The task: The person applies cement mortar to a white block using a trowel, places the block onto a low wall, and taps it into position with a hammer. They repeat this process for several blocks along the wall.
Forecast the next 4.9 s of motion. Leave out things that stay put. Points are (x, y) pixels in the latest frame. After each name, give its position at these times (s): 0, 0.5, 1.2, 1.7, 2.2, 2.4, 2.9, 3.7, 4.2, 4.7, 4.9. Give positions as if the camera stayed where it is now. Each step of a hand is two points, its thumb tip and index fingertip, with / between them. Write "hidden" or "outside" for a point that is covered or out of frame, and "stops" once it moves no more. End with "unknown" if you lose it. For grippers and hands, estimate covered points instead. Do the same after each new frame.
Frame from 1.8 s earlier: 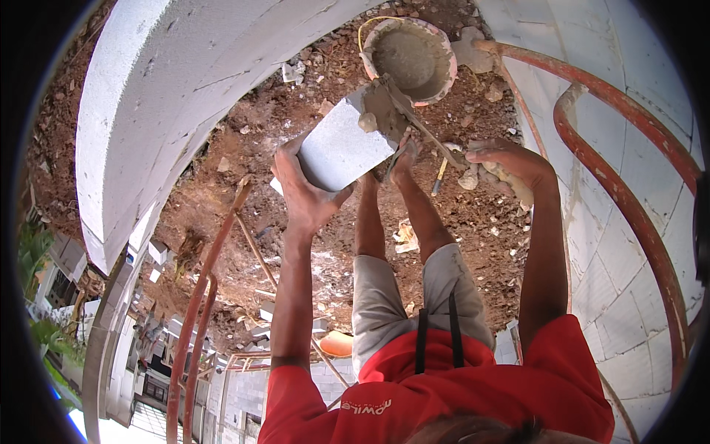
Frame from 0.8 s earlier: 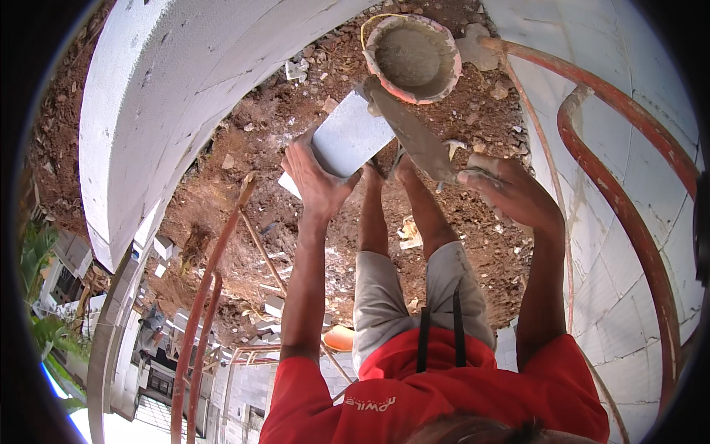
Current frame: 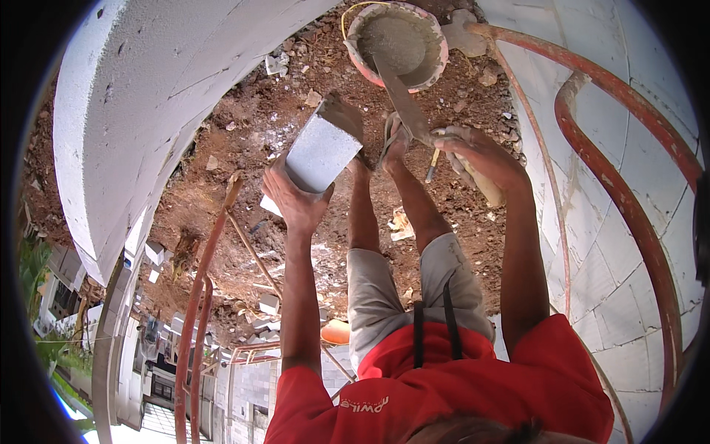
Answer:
white concrete block: (324, 147) (307, 182) (320, 179) (308, 177) (303, 194) (307, 215) hidden hidden hidden hidden hidden
wooden-handled trowel: (419, 124) (418, 60) stops
yellow-handled claw hammer: (435, 159) (435, 159) (435, 159) (424, 140) (446, 138) (462, 168) (506, 217) (478, 288) (481, 290) hidden hidden
left hand: (327, 184)/(286, 153) (322, 216)/(278, 200) (328, 216)/(289, 194) (326, 214)/(282, 203) (321, 233)/(273, 222) (327, 254)/(272, 235) unknown
right hand: (440, 143)/(442, 141) (466, 129)/(468, 125) (446, 156)/(451, 154) (437, 149)/(440, 143) (443, 154)/(451, 152) (458, 176)/(464, 171) (476, 177)/(484, 180) (431, 207)/(430, 211) (421, 213)/(416, 215) (468, 187)/(468, 184) (655, 281)/(657, 236)

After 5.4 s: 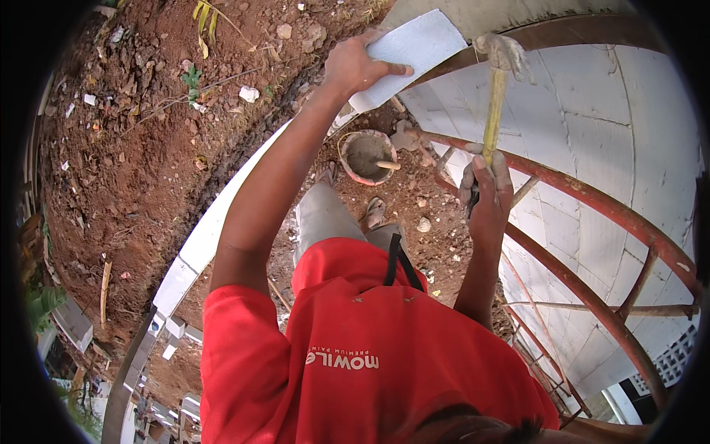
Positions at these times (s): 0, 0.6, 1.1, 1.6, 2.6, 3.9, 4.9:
yellow-handled claw hammer: (494, 113) (542, 57) (525, 40) (565, 41) (565, 61) (469, 77) (473, 92)
left hand: (409, 74)/(385, 34) (413, 66)/(380, 33) (414, 69)/(385, 36) (413, 65)/(400, 45) (417, 64)/(407, 43) (411, 60)/(401, 41) (379, 51)/(383, 41)
right hand: (481, 159)/(471, 147) (520, 101)/(497, 112) (505, 88)/(492, 105) (526, 88)/(514, 106) (505, 105)/(494, 110) (459, 120)/(457, 132) (463, 135)/(463, 153)

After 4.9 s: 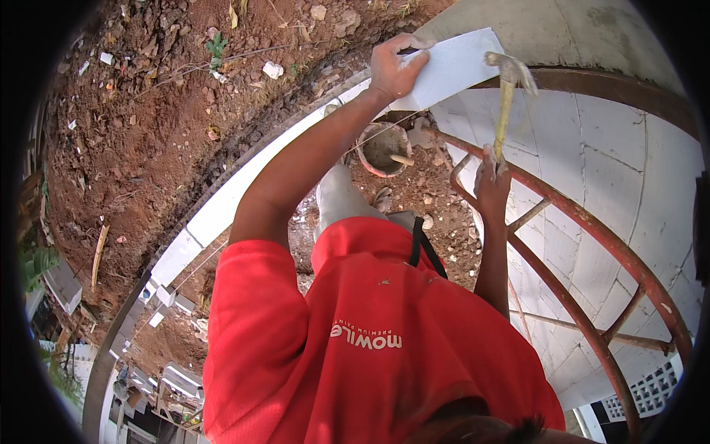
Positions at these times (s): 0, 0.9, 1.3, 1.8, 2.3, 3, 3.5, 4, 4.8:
yellow-handled claw hammer: (505, 111) (518, 107) (512, 107) (504, 100) (482, 105) (515, 94) (498, 93) (405, 176) (384, 140)
left hand: (424, 55)/(428, 47) (423, 59)/(425, 47) (424, 60)/(424, 47) (422, 54)/(420, 43) (421, 59)/(420, 47) (466, 68)/(464, 33) stops
right hand: (489, 149)/(486, 166) (495, 147)/(482, 154) (488, 143)/(478, 152) (490, 133)/(484, 146) (476, 146)/(473, 152) (502, 137)/(491, 152) (490, 134)/(487, 140) (409, 202)/(415, 200) (380, 167)/(388, 159)

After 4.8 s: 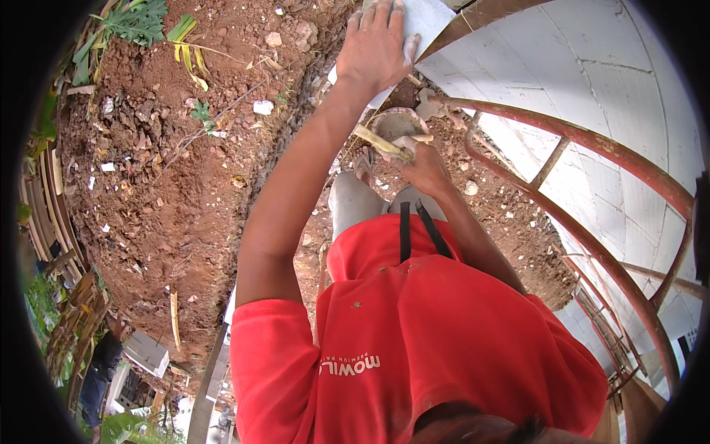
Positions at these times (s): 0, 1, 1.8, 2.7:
yellow-handled claw hammer: (377, 141) (491, 50) (474, 60) (456, 87)
thin guide string: hidden (380, 111) (384, 116) (357, 144)
left hand: (417, 37)/(397, 4) (357, 138)/(351, 130) (366, 140)/(361, 136) (364, 81)/(349, 61)
right hand: (382, 170)/(390, 156) (465, 35)/(477, 37) (453, 37)/(464, 41) (440, 113)/(440, 99)

